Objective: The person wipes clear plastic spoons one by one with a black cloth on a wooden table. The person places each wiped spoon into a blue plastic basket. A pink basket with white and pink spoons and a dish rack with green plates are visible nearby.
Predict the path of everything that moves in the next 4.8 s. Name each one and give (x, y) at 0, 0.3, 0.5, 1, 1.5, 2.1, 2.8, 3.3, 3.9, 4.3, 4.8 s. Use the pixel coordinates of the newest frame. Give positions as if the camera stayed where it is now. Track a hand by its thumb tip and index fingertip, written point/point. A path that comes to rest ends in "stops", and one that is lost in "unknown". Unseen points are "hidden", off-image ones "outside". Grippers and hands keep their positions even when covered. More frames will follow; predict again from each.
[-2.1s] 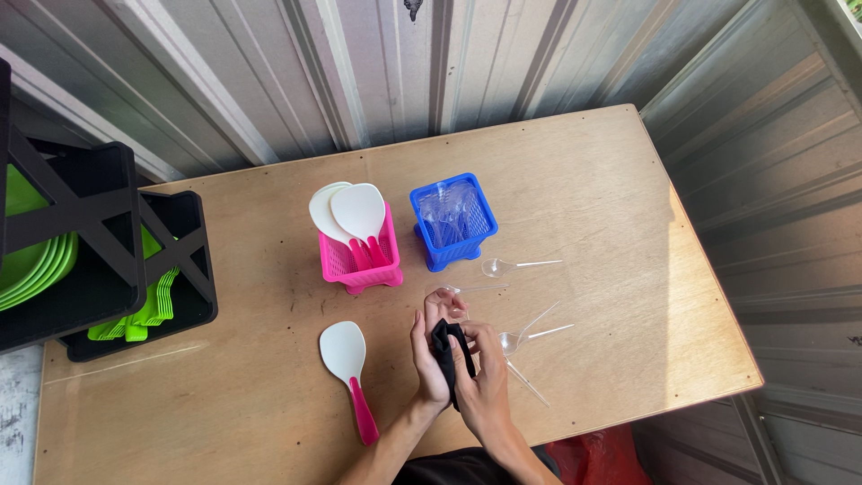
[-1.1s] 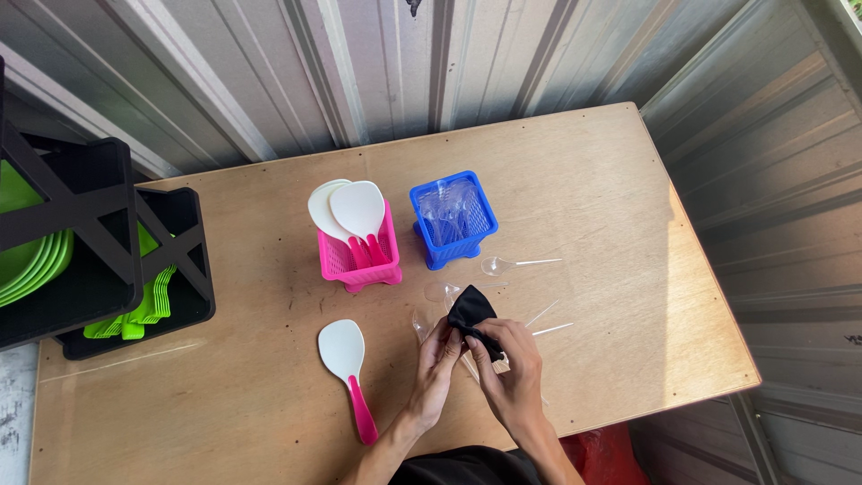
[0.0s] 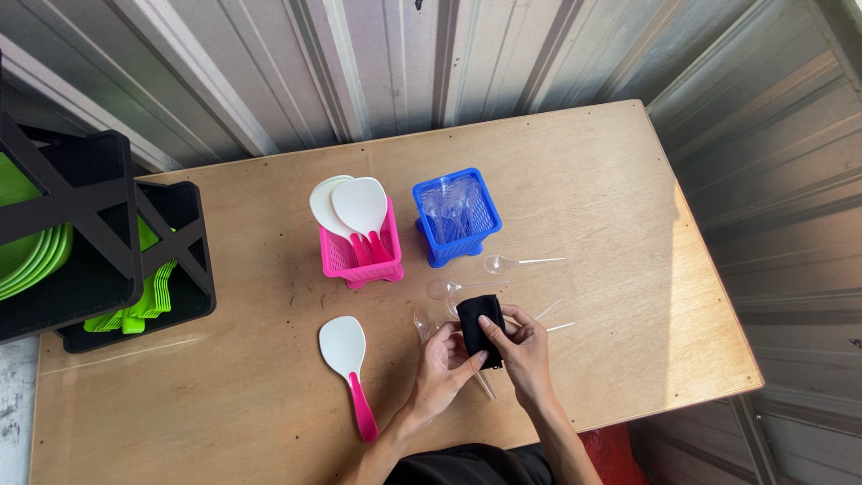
black cloth: (481, 329) (521, 296) (532, 331) (534, 359) (487, 357) (464, 363) (483, 303) (449, 313) (477, 310) (463, 324) (471, 307)
clear plastic spoon: (552, 329) (552, 329) (552, 329) (488, 325) (463, 320) (425, 317) (413, 314) (440, 303) (473, 315) (467, 321) (474, 319)
left hand: (488, 351)/(480, 327) (459, 348)/(458, 330) (428, 340)/(431, 330) (445, 350)/(448, 343) (450, 353)/(456, 346) (465, 371)/(467, 345) (432, 341)/(455, 345) (448, 337)/(458, 354) (468, 350)/(475, 359) (460, 349)/(467, 364) (468, 349)/(469, 371)
right hand: (485, 320)/(484, 312) (535, 288)/(525, 284) (526, 295)/(531, 314) (510, 337)/(509, 320) (470, 323)/(471, 328) (452, 317)/(446, 314) (494, 311)/(513, 279) (469, 343)/(456, 330) (467, 316)/(469, 313) (469, 323)/(459, 326) (481, 308)/(459, 313)

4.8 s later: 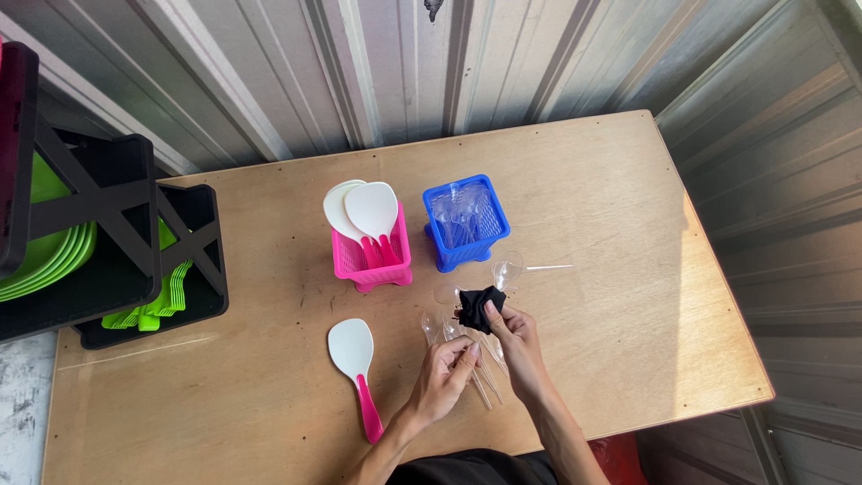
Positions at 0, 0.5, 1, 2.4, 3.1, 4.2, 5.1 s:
black cloth: (480, 307) (485, 307) (463, 324) (492, 292) (469, 314) (476, 313) (486, 292)
clear plastic spoon: (492, 296) (495, 293) (486, 291) (483, 314) (469, 321) (475, 322) (480, 318)
left hand: (475, 348)/(476, 371) (461, 341)/(470, 365) (469, 344)/(478, 359) (473, 346)/(479, 346) (467, 339)/(475, 340) (467, 343)/(471, 343) (473, 345)/(478, 346)
right hand: (489, 307)/(467, 313) (494, 312)/(470, 312) (469, 328)/(452, 331) (494, 297)/(492, 289) (470, 317)/(464, 308) (471, 312)/(467, 315) (486, 292)/(483, 286)

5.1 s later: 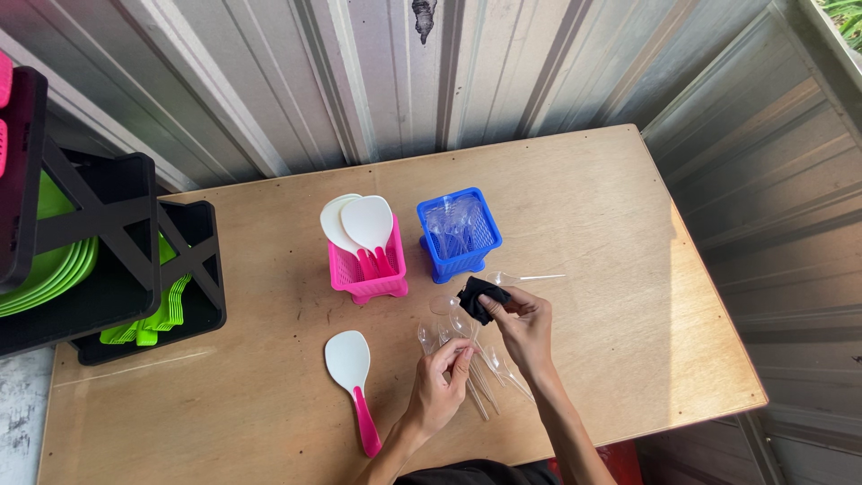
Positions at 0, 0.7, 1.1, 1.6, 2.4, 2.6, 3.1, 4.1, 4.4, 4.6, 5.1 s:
black cloth: (482, 299) (502, 282) (544, 302) (546, 212) (526, 228) (541, 273) (530, 372) (502, 371) (490, 361) (485, 343) (488, 332)
clear plastic spoon: (477, 325) (481, 310) (461, 289) (479, 205) (452, 217) hidden hidden hidden hidden hidden hidden
clear plastic spoon: (508, 373) (508, 373) (508, 373) (508, 373) (508, 373) (508, 373) (512, 367) (467, 351) (460, 353) (458, 341) (481, 331)
left hand: (470, 351)/(476, 353) (465, 345)/(472, 348) (457, 324)/(466, 326) (492, 231)/(478, 200) (453, 229)/(450, 206) (457, 249)/(451, 241) (470, 385)/(468, 381) (456, 357)/(461, 337) (459, 365)/(464, 346) (460, 359)/(464, 338) (481, 357)/(487, 360)
right hand: (482, 299)/(479, 293) (513, 273)/(502, 261) (539, 282)/(518, 275) (507, 199)/(508, 185) (494, 218)/(494, 208) (512, 267)/(514, 265) (511, 377)/(517, 368) (509, 351)/(501, 330) (488, 349)/(489, 350) (506, 331)/(491, 334) (518, 332)/(496, 318)

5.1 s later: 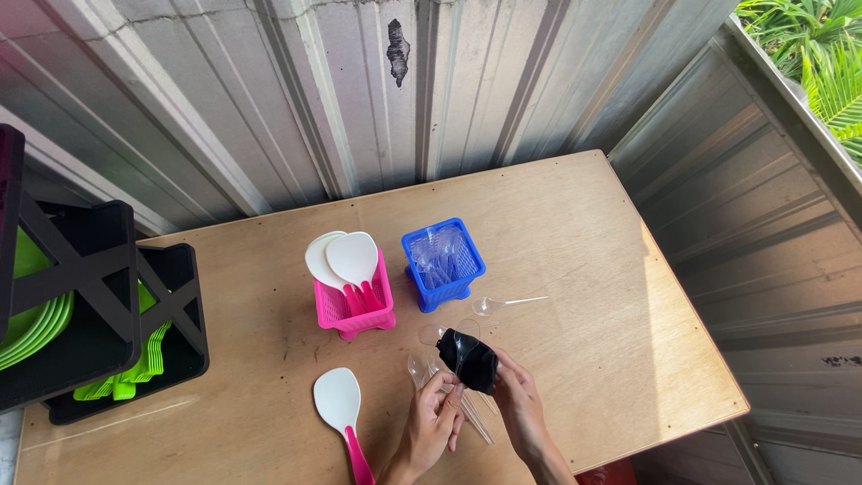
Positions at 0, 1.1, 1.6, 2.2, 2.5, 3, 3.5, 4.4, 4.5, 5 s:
black cloth: (467, 360) (472, 346) (480, 336) (470, 348) (476, 331) (456, 352) (473, 329) stops
clear plastic spoon: (459, 361) (476, 338) (477, 338) (479, 332) (472, 341) (476, 326) (473, 337) (463, 353) stops
left hand: (462, 386)/(469, 389) (461, 395)/(467, 419) (462, 389)/(464, 419) (455, 382)/(456, 414) (460, 388)/(455, 419) (450, 382)/(470, 393) (456, 390)/(458, 413) stops
right hand: (497, 358)/(475, 345) (478, 346)/(463, 346) (489, 339)/(467, 343) (478, 358)/(461, 352) (485, 333)/(467, 330) (460, 352)/(448, 357) (477, 335)/(465, 327) (476, 323)/(471, 316) (473, 330)/(465, 322) (475, 329)/(470, 328)

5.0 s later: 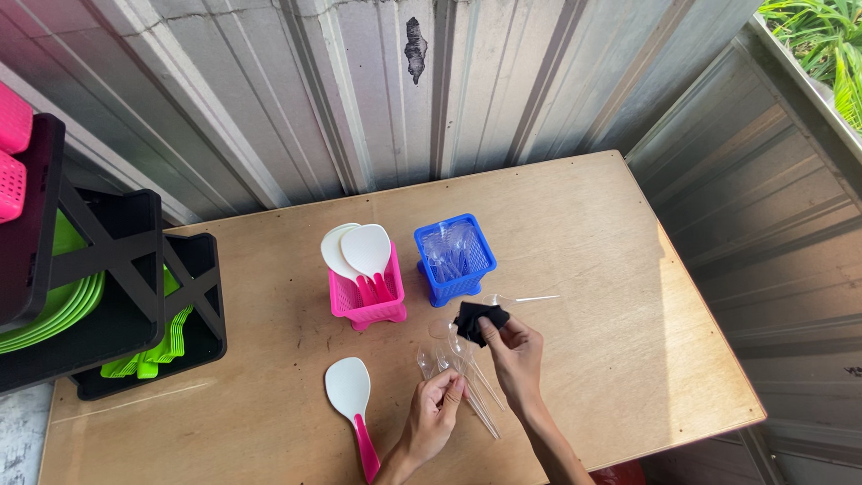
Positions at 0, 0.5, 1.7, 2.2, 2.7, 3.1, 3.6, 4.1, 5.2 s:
black cloth: (480, 321) (486, 326) (456, 330) (461, 337) (456, 335) (444, 358) (457, 333) (483, 326) (502, 255)
clear plastic spoon: (470, 349) (473, 354) (451, 356) (453, 361) (451, 361) (446, 360) (452, 362) (462, 354) (457, 238)
left hand: (462, 379)/(463, 400) (467, 385)/(468, 404) (450, 376)/(452, 396) (451, 378)/(454, 397) (449, 384)/(452, 401) (445, 383)/(452, 398) (451, 385)/(454, 402) (452, 388)/(456, 406) (462, 245)/(460, 232)
right hand: (483, 322)/(478, 321) (485, 324)/(479, 322) (460, 323)/(451, 328) (463, 326)/(452, 336) (460, 331)/(453, 336) (445, 358)/(442, 359) (456, 330)/(454, 327) (492, 315)/(476, 313) (478, 245)/(477, 233)

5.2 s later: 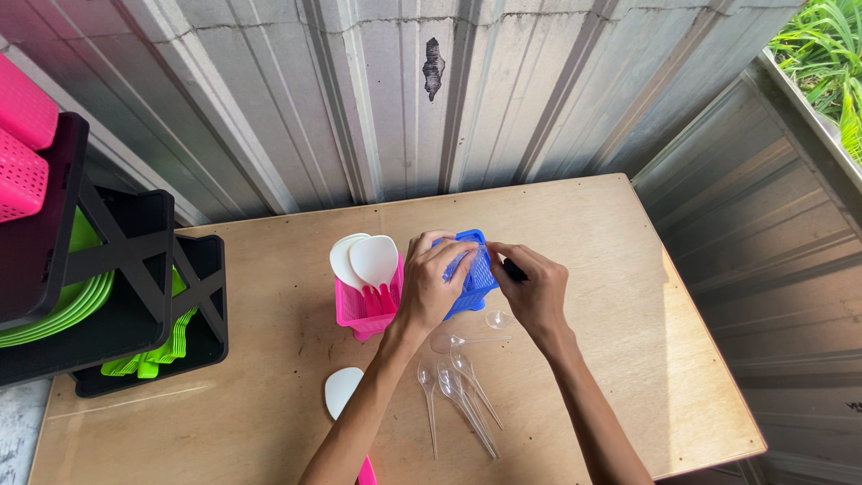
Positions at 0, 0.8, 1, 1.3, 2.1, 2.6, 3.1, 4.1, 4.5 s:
black cloth: (513, 269) (535, 304) (531, 331) (528, 354) (497, 393) (495, 374) (488, 374) (467, 379) (465, 379)
clear plastic spoon: (506, 319) (506, 319) (503, 317) (483, 341) (473, 362) (473, 355) (504, 374) (479, 350) (483, 353)
left hand: (474, 257)/(473, 245) (470, 329)/(463, 326) (471, 374)/(467, 379) (477, 398)/(472, 374) (480, 392)/(484, 395) (465, 384)/(468, 390) (491, 403)/(497, 390) (469, 389)/(472, 374) (470, 387)/(474, 389)
right hand: (490, 258)/(489, 246) (520, 294)/(519, 283) (516, 322)/(515, 312) (503, 343)/(508, 334) (485, 369)/(476, 363) (518, 364)/(489, 338) (520, 371)/(491, 330) (481, 364)/(475, 356) (473, 374)/(465, 373)

